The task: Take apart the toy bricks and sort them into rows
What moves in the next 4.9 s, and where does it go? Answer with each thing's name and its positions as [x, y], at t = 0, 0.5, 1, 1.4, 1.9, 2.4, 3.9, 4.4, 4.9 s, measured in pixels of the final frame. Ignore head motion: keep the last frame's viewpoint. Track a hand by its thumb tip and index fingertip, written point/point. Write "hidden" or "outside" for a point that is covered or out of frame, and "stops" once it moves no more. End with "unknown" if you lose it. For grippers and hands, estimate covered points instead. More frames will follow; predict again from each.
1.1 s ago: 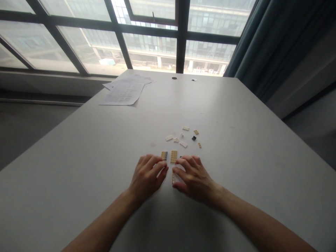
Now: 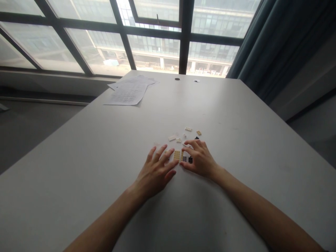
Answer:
bunch of small white bricks: [178, 140] [178, 140] [178, 140] [178, 140] [178, 140] [178, 139] [170, 171] [169, 170] [169, 168]
left hand: [175, 170]/[179, 161] [173, 170]/[178, 162] [173, 170]/[177, 161] [164, 158]/[165, 156] [175, 143]/[176, 138] [178, 139]/[177, 140] [167, 174]/[168, 170] [165, 175]/[167, 175] [167, 177]/[172, 174]
right hand: [181, 163]/[182, 151] [179, 163]/[180, 153] [179, 161]/[180, 149] [204, 140]/[204, 143] [207, 138]/[206, 140] [206, 138]/[204, 140] stops

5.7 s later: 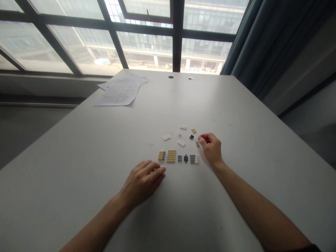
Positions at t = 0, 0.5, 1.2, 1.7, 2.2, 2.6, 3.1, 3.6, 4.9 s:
flat white tile: [167, 138] [167, 138] [173, 137] [183, 140] [183, 141] [187, 143] [187, 141] [186, 142] [171, 170]
left hand: [163, 174]/[166, 171] [163, 139]/[163, 135] [171, 137]/[171, 138] [179, 145]/[184, 144] [182, 141]/[181, 138] [187, 145]/[182, 141] [186, 144]/[183, 142] [178, 148]/[185, 150] [167, 183]/[174, 178]
right hand: [200, 137]/[199, 138] [200, 136]/[199, 138] [194, 136]/[193, 138] [184, 145]/[183, 145] [185, 142]/[185, 146] [192, 135]/[191, 147] [190, 138]/[191, 144] [188, 142]/[191, 140] [182, 148]/[182, 146]

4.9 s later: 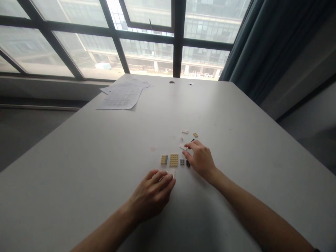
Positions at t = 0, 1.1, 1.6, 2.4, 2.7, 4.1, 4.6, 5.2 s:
flat white tile: [183, 148] [186, 165] [182, 164] [183, 169] [183, 170] [175, 176] stops
left hand: [169, 188]/[176, 183] [184, 168]/[183, 167] [179, 166]/[175, 164] [181, 178]/[187, 178] [180, 181]/[186, 181] [171, 188]/[177, 183] stops
right hand: [184, 152]/[183, 150] [190, 169]/[188, 169] [189, 170]/[187, 166] [184, 175]/[184, 171] [184, 176]/[184, 172] [178, 182]/[179, 182] [177, 180]/[179, 181] [180, 178]/[177, 175]

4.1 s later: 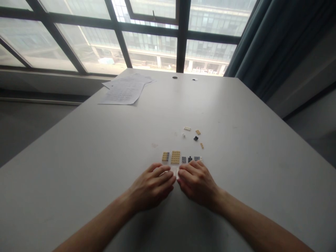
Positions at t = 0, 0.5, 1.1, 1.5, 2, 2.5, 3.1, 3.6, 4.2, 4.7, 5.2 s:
tiny white brick: [184, 136] [184, 136] [184, 136] [184, 136] [184, 136] [183, 134] [164, 141] [158, 155] stops
short narrow tan brick: [202, 146] [202, 146] [202, 146] [202, 146] [202, 146] hidden hidden hidden [203, 146] [196, 152] [190, 166]
left hand: [172, 185]/[178, 180] [172, 185]/[179, 180] [170, 184]/[177, 180] [167, 178]/[173, 175] [179, 146]/[179, 141] [183, 135]/[183, 134] [163, 143]/[163, 140] [156, 157]/[158, 153] [155, 158]/[157, 151] [176, 159]/[175, 154] [188, 168]/[187, 167]
right hand: [179, 179]/[180, 179] [178, 177]/[180, 178] [181, 175]/[179, 172] [206, 147]/[204, 145] [202, 147]/[199, 143] [203, 146]/[201, 143] [202, 148]/[200, 145] [203, 148]/[201, 145] [203, 147]/[201, 144] [196, 156]/[194, 150] [188, 170]/[191, 165]

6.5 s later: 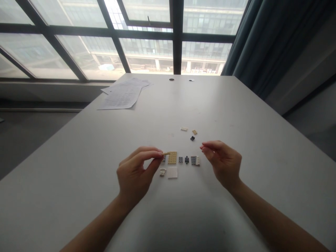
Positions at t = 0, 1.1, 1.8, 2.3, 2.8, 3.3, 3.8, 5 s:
short narrow tan brick: [166, 154] hidden [190, 173] [185, 176] [184, 175] stops
small wide tan plate: [194, 132] [194, 132] [194, 132] [194, 132] [194, 132] [195, 132] [195, 162] [186, 179]
left hand: [162, 157]/[162, 156] [194, 211]/[200, 209] [190, 210]/[192, 206] [187, 203]/[188, 201] [188, 192]/[190, 182] [188, 189]/[190, 178] [185, 186]/[188, 181] [180, 180]/[185, 177]
right hand: [204, 149]/[202, 146] [208, 156]/[204, 154] [192, 177]/[189, 171] [184, 181]/[184, 174] [200, 146]/[198, 140] [196, 135]/[194, 131] [198, 162]/[195, 160] [188, 179]/[188, 183]

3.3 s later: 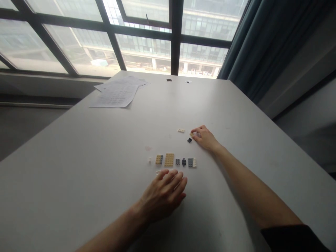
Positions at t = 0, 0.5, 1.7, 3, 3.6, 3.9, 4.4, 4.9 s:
small wide tan plate: [192, 134] [193, 165] [183, 182] [185, 177] [185, 176] stops
left hand: [184, 192]/[187, 181] [182, 190]/[186, 184] [177, 184]/[183, 181] [180, 183]/[178, 184] [183, 187]/[186, 182] stops
right hand: [193, 137]/[191, 133] [195, 165]/[192, 162] [186, 183]/[185, 186] [188, 182]/[186, 175] [187, 180]/[187, 176] [186, 180]/[186, 174] [185, 179]/[185, 174] [185, 179]/[184, 172]

